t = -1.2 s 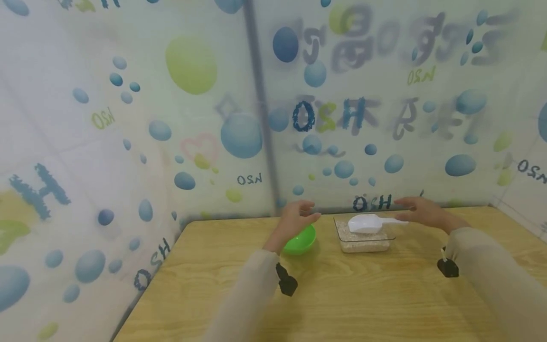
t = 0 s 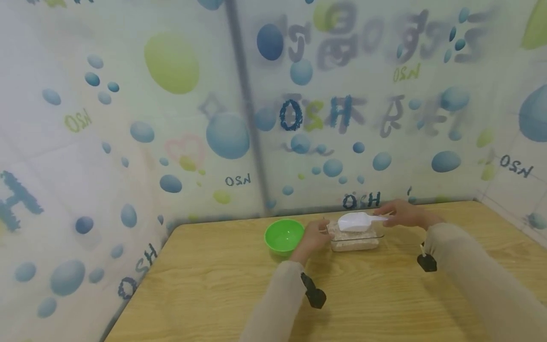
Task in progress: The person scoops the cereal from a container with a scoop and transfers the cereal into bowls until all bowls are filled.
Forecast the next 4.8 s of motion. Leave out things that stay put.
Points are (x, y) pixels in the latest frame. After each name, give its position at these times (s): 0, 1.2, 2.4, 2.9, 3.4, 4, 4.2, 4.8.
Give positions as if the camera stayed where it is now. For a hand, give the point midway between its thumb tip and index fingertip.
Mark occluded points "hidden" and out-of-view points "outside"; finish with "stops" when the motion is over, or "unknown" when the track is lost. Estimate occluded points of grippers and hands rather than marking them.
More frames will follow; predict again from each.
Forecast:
white plastic scoop: (358, 221) (367, 215) (354, 223) (352, 224) (352, 224) (354, 220) (356, 219) (349, 209)
right hand: (373, 219) (380, 204) (366, 218) (363, 220) (363, 220) (370, 217) (371, 217) (365, 209)

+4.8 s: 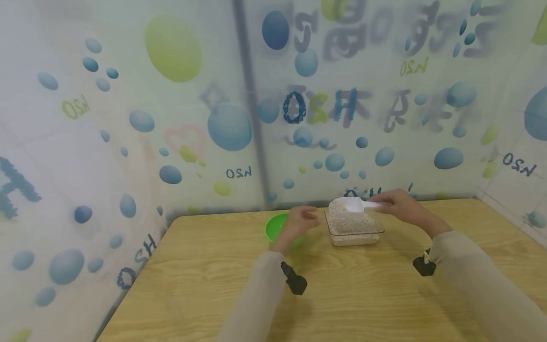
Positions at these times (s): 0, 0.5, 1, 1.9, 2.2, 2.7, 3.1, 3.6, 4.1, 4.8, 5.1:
white plastic scoop: (351, 204) (329, 205) (311, 212) (303, 217) (298, 217) (294, 221) (294, 219) (296, 216) (302, 213) (327, 202) (341, 201)
left hand: (314, 216) (288, 208) (264, 213) (266, 227) (266, 228) (266, 227) (266, 227) (265, 227) (262, 224) (282, 219) (299, 218)
right hand: (367, 205) (345, 204) (325, 210) (316, 212) (310, 211) (301, 211) (300, 209) (302, 205) (308, 203) (337, 192) (350, 192)

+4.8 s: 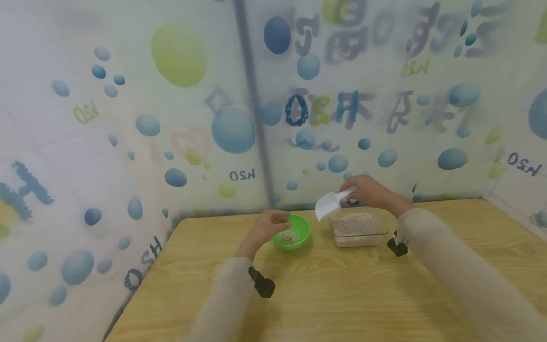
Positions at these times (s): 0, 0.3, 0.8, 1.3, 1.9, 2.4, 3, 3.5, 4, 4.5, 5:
white plastic scoop: (330, 203) (344, 202) (360, 205) (368, 203) (371, 205) (369, 212) (364, 215) (357, 218) stops
left hand: (286, 220) (302, 219) (322, 220) (330, 225) stops
right hand: (339, 193) (353, 193) (368, 195) (375, 191) (374, 193) (376, 203) (374, 208) (367, 210) (367, 214) (369, 214) (372, 215)

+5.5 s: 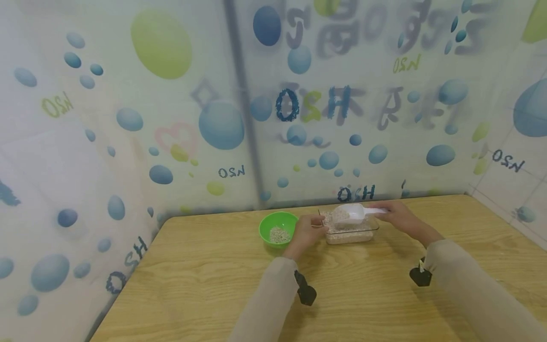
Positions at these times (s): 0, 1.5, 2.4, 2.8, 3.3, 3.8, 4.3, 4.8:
white plastic scoop: (353, 213) (329, 206) (301, 210) (293, 214) (283, 220) (281, 225) (285, 226) (288, 223)
left hand: (322, 223) (285, 215) (254, 223) (257, 228) (258, 228) unknown
right hand: (366, 210) (344, 204) (314, 208) (305, 210) (293, 213) (290, 216) (293, 216) (297, 211)

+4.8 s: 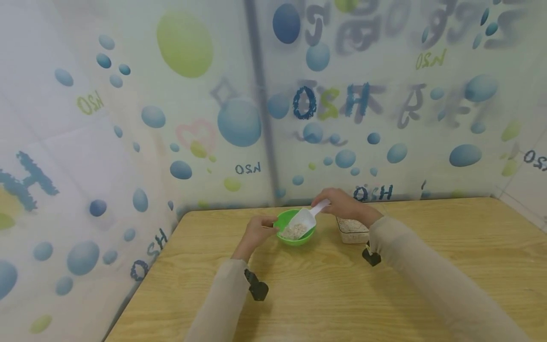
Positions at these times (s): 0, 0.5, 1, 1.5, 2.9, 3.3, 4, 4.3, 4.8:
white plastic scoop: (303, 220) (306, 217) (308, 215) (311, 212) (366, 208) (371, 211) (379, 206) (376, 211) (372, 215)
left hand: (273, 224) (273, 225) (272, 225) (268, 220) (334, 223) stops
right hand: (313, 209) (313, 207) (315, 205) (320, 203) (377, 198) (382, 200) (385, 196) (383, 201) (380, 207)

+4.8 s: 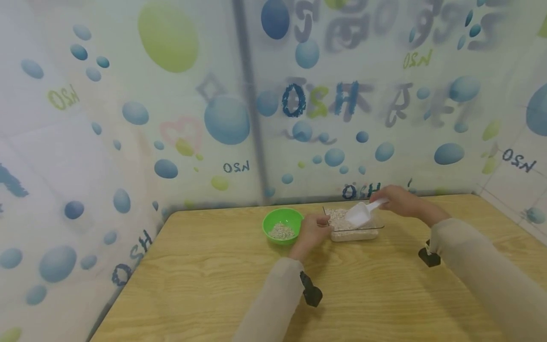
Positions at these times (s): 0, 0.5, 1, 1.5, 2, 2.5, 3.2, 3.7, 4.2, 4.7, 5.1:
white plastic scoop: (361, 214) (355, 214) (352, 215) (351, 216) (353, 217) (354, 215) (357, 208) (344, 201) (323, 203) (311, 206) (307, 208)
left hand: (328, 222) (328, 223) (327, 222) (328, 222) (328, 223) (328, 222) (323, 221) (306, 213) (276, 211) (258, 218) (259, 223)
right hand: (369, 205) (365, 206) (361, 209) (360, 211) (364, 212) (368, 210) (371, 205) (359, 199) (338, 200) (324, 202) (319, 200)

